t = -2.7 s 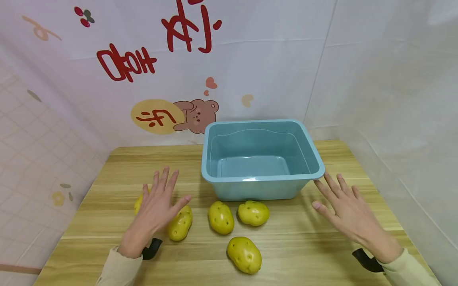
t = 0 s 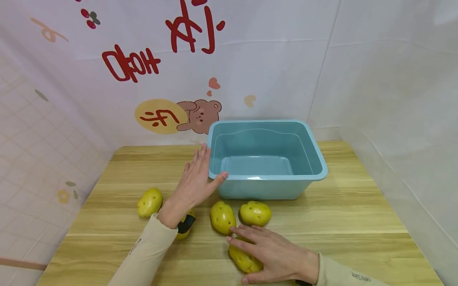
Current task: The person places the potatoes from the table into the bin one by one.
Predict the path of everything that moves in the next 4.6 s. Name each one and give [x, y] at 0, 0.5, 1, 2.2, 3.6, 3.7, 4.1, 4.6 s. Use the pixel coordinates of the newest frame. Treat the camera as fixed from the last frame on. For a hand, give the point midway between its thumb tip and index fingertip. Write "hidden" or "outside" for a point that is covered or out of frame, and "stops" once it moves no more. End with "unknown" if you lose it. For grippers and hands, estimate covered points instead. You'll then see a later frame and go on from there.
yellow potato: [245, 257] [244, 255] [247, 252] [263, 233] [281, 194] [282, 191] [286, 172] [282, 146]
right hand: [235, 262] [236, 265] [241, 261] [258, 242] [275, 197] [276, 193] [278, 174] [276, 148]

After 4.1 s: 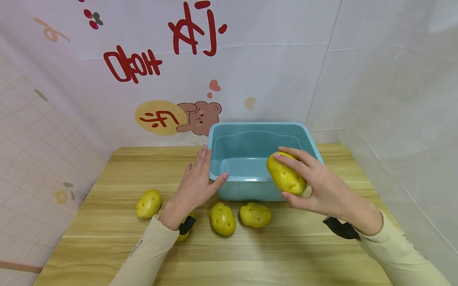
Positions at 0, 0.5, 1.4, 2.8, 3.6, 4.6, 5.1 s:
yellow potato: [287, 173] [283, 147] [265, 136] [290, 175] stops
right hand: [279, 175] [278, 150] [259, 138] [282, 145] [275, 197] [252, 229] [246, 230]

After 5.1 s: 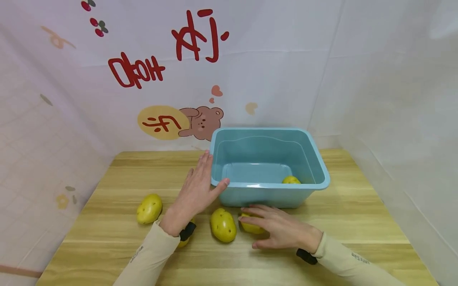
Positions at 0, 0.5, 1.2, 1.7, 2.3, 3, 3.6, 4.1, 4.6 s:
yellow potato: [254, 222] [256, 226] [263, 227] [272, 218] [278, 212] [284, 195] [285, 180] [290, 167] [291, 148]
right hand: [246, 235] [251, 239] [257, 236] [266, 226] [271, 220] [276, 201] [277, 186] [283, 173] [283, 151]

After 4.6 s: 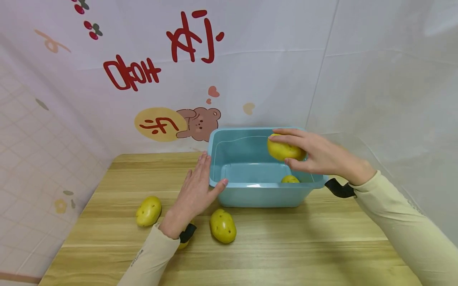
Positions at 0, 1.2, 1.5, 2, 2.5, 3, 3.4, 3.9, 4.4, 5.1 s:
yellow potato: [286, 148] [269, 145] [269, 147] [262, 174] stops
right hand: [280, 151] [264, 147] [264, 150] [271, 149] [309, 151] [313, 161] stops

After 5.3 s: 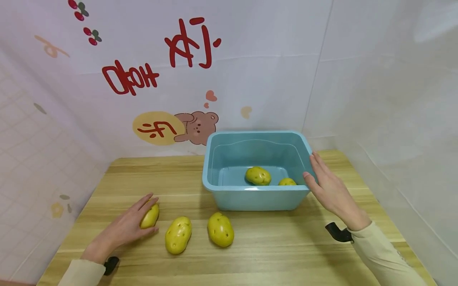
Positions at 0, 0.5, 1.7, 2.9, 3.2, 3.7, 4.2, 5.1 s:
yellow potato: [147, 215] [148, 214] [156, 205] [178, 190] [182, 184] [194, 172] [212, 160] [233, 152]
left hand: [157, 215] [156, 213] [162, 203] [185, 189] [189, 183] [202, 174] [221, 163] [242, 155]

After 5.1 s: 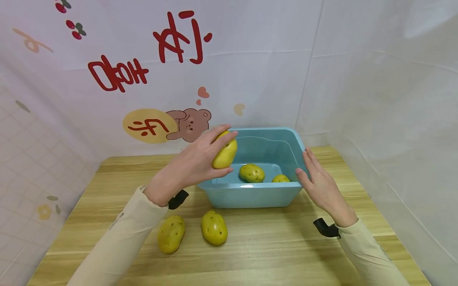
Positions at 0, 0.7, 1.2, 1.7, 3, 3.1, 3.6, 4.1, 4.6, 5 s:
yellow potato: [224, 149] [239, 149] [243, 151] [246, 151] [254, 173] [250, 180] hidden hidden hidden hidden
left hand: [234, 152] [249, 153] [250, 154] [254, 153] [262, 166] [263, 165] [260, 136] [223, 134] [183, 166] [181, 196]

